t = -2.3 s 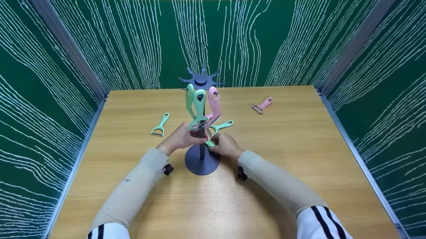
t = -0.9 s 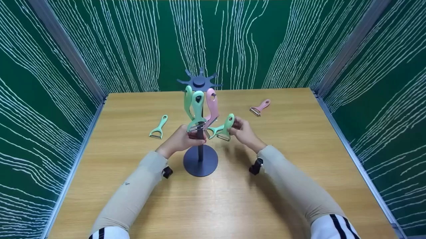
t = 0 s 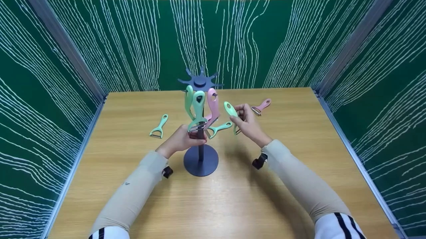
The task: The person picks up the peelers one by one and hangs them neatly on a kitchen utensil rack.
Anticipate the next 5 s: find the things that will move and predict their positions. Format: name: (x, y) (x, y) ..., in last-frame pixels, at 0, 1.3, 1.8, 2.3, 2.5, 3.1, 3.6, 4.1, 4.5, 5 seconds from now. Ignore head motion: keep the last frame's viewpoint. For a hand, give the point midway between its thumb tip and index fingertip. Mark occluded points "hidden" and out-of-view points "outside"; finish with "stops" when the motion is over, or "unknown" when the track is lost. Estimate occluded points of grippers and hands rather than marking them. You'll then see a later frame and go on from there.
light green peeler: (233, 116) (238, 93) (233, 95) (229, 97) (227, 98) (221, 97) stops
right hand: (241, 112) (244, 89) (239, 91) (235, 93) (233, 95) (230, 95) (239, 93) (235, 104) (228, 116) (225, 127)

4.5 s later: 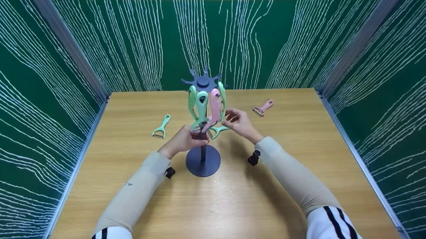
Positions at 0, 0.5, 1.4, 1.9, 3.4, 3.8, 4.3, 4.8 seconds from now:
mint green peeler: (220, 129) (220, 129) (219, 130) (223, 138) (226, 134) (229, 127) (232, 116) (235, 106)
right hand: (230, 117) (227, 128) (224, 131) (228, 136) (238, 136) (239, 129) (242, 118) (244, 107)

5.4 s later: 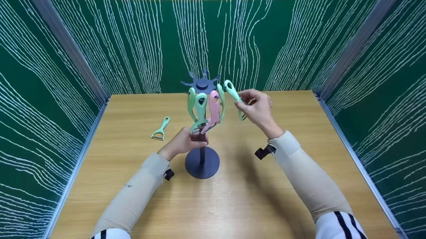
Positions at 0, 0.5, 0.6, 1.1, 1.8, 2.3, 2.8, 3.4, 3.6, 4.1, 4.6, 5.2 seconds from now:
mint green peeler: (236, 97) (238, 88) (238, 85) (235, 84) (223, 88) (224, 95) (218, 83) stops
right hand: (245, 97) (246, 89) (247, 87) (245, 85) (233, 90) (232, 95) (242, 89) (258, 91) (262, 95) (267, 105) (265, 114) (262, 114)

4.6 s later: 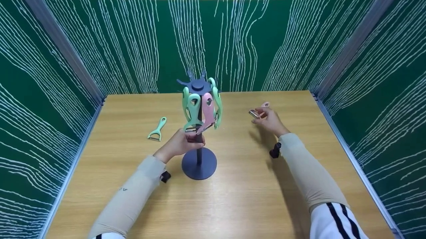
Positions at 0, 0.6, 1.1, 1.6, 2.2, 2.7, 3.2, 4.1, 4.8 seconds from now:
pink peeler: (259, 111) (259, 110) (260, 110) (250, 114) (250, 121) (247, 126) (247, 129) (246, 130) (246, 126)
right hand: (263, 114) (259, 115) (257, 116) (257, 123) (261, 125) (259, 127) (260, 131) (258, 129) (257, 124)

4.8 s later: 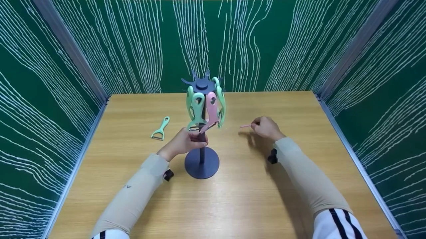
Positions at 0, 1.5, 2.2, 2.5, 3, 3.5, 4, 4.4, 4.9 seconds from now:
pink peeler: (249, 125) (245, 108) (243, 95) (241, 90) (235, 80) (229, 72) (222, 77) (222, 83) (209, 76)
right hand: (260, 124) (253, 108) (250, 94) (249, 89) (245, 80) (239, 72) (232, 76) (231, 83) (230, 86)

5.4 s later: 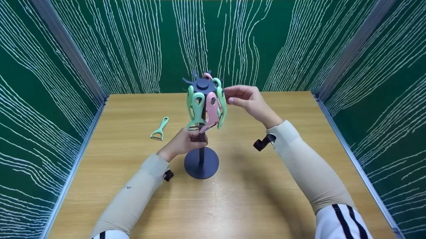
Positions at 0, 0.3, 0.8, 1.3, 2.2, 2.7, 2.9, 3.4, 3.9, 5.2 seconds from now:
mint green peeler: (160, 129) (160, 129) (160, 129) (160, 129) (160, 129) (159, 129) (159, 129) (161, 128) (161, 128) (160, 108)
left hand: (216, 142) (216, 142) (214, 138) (194, 132) (180, 127) (172, 126) (171, 126) (169, 127) (167, 134) (168, 111)
right hand: (234, 94) (234, 101) (230, 114) (221, 126) (210, 129) (208, 127) (208, 128) stops

